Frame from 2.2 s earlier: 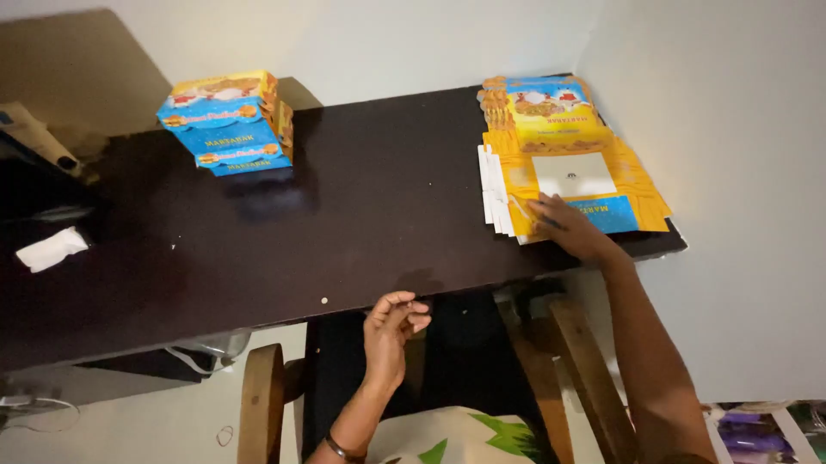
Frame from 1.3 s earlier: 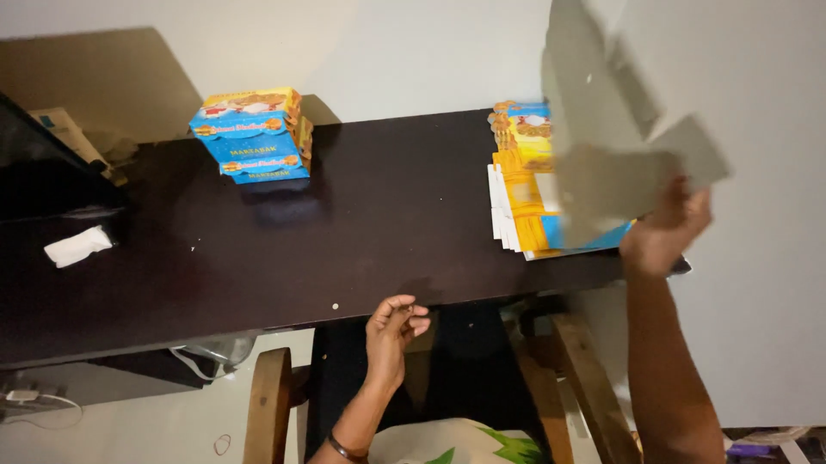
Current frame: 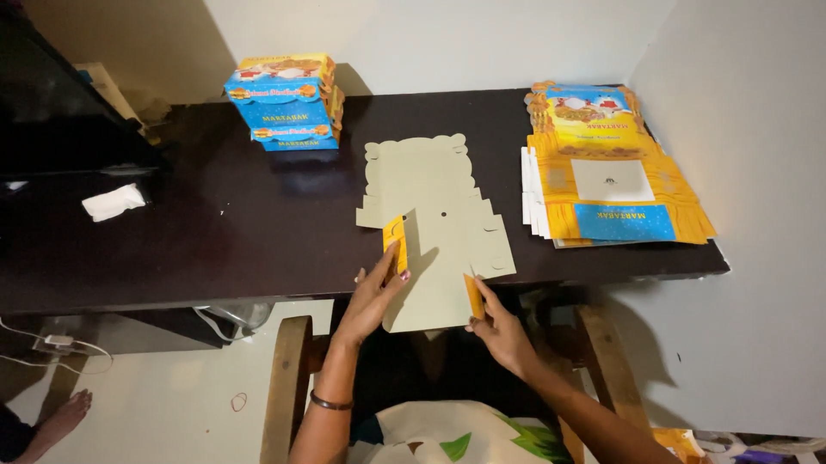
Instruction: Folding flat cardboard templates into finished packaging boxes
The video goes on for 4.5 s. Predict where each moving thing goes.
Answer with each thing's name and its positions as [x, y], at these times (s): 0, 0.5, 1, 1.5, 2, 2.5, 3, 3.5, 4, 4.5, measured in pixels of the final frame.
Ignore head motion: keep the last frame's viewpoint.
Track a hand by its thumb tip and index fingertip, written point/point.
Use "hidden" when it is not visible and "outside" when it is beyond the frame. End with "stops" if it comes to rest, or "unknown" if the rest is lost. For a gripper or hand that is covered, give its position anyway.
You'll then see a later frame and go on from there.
left hand: [412, 272]/[396, 242] [442, 296]/[421, 258] [436, 295]/[420, 261] [435, 292]/[434, 263] [358, 264]/[363, 257] [358, 265]/[360, 252] [349, 263]/[348, 246] [374, 271]/[363, 245] [395, 283]/[389, 256] [398, 281]/[383, 240]
right hand: [473, 320]/[477, 278] [473, 324]/[477, 278] [473, 323]/[476, 277] [471, 323]/[477, 279] [480, 307]/[478, 308] [493, 294]/[496, 285] [523, 275]/[526, 259] [524, 276]/[526, 255] [516, 270]/[518, 250] [502, 280]/[503, 258]

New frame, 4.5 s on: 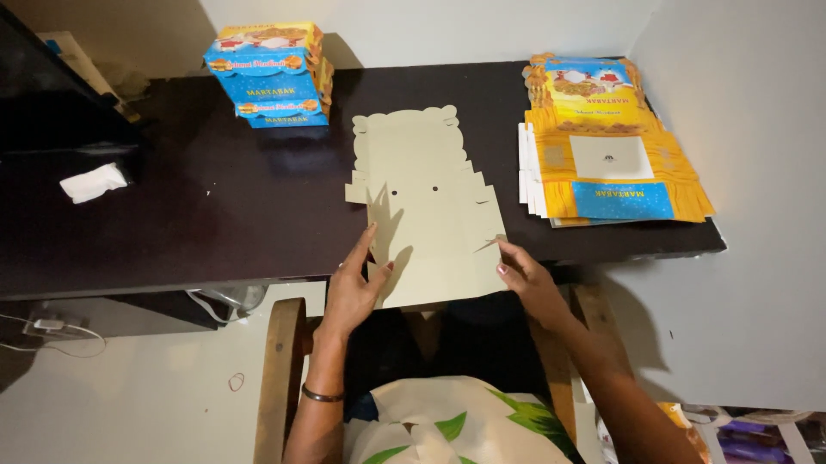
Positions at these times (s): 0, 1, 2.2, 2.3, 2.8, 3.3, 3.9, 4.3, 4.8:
yellow and blue cardboard box template: [419, 209] [418, 205] [414, 206] [414, 207] [415, 205] [414, 197] [412, 191] stops
left hand: [390, 265]/[374, 223] [369, 258]/[364, 227] [349, 250]/[354, 235] [343, 247]/[350, 234] [339, 248]/[348, 236] [344, 253]/[347, 235] [351, 246]/[348, 230] [349, 248]/[347, 230] [367, 238]/[359, 225]
right hand: [497, 262]/[499, 239] [461, 299]/[458, 270] [393, 304]/[384, 275] [394, 302]/[383, 276] [396, 291]/[385, 265] [394, 261]/[394, 258] [389, 247]/[386, 242] [385, 245]/[374, 238] [386, 237]/[381, 226]

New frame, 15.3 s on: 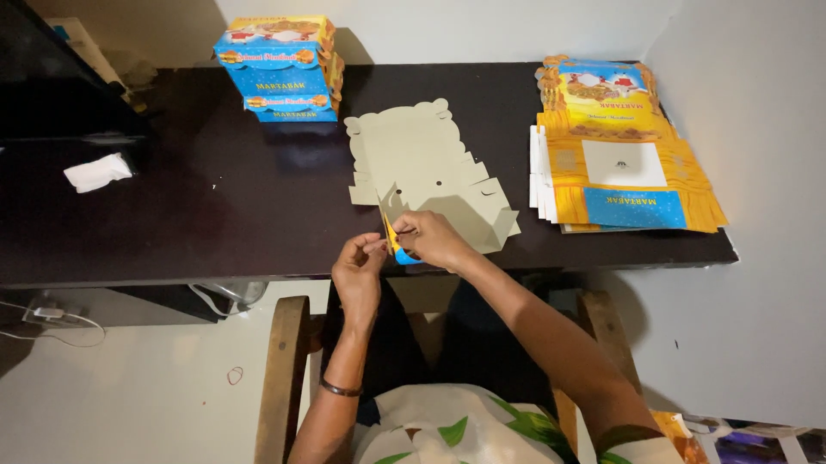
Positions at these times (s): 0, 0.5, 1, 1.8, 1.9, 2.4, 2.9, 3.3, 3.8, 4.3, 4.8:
left hand: [385, 250]/[379, 236] [385, 252]/[375, 236] [391, 247]/[379, 233] [387, 239]/[380, 231] [389, 237]/[378, 228] [384, 237]/[383, 231] [385, 239]/[385, 229] [383, 238]/[385, 228] [388, 256]/[392, 237] [376, 258]/[376, 239] [489, 263]/[474, 245]
right hand: [397, 240]/[392, 232] [397, 240]/[393, 234] [395, 239]/[391, 234] [398, 241]/[393, 233] [394, 239]/[393, 235] [393, 242]/[396, 238] [395, 238]/[395, 238] [396, 240]/[394, 230] [397, 225]/[391, 209] [465, 193]/[447, 173] [519, 217]/[515, 204]

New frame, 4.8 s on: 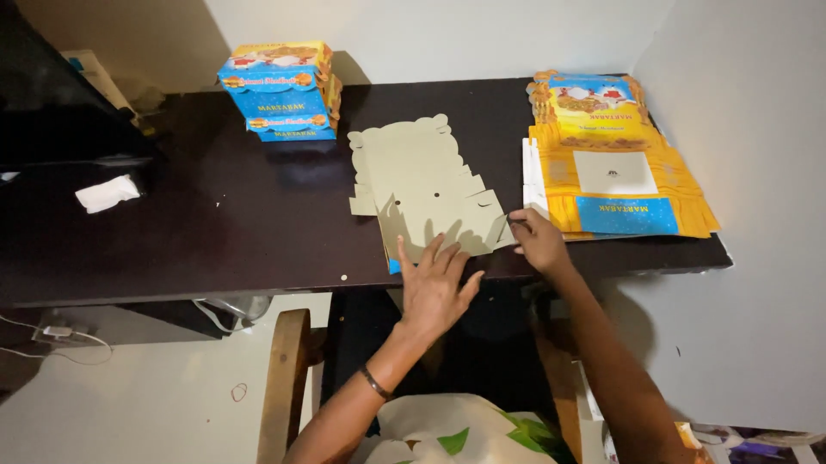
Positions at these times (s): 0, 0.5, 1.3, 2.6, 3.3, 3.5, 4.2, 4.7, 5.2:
left hand: [482, 272]/[468, 255] [464, 251]/[458, 242] [450, 251]/[452, 240] [450, 253]/[452, 238] [449, 252]/[451, 239] [448, 251]/[450, 241] [450, 253]/[451, 246] [356, 222]/[333, 201] [370, 239]/[361, 220]
right hand: [514, 227]/[510, 214] [483, 243]/[479, 222] [460, 243]/[465, 233] [464, 247]/[473, 225] [460, 247]/[457, 246] [459, 246]/[455, 244] [459, 235]/[454, 240] [469, 245]/[476, 224] [429, 250]/[446, 225]

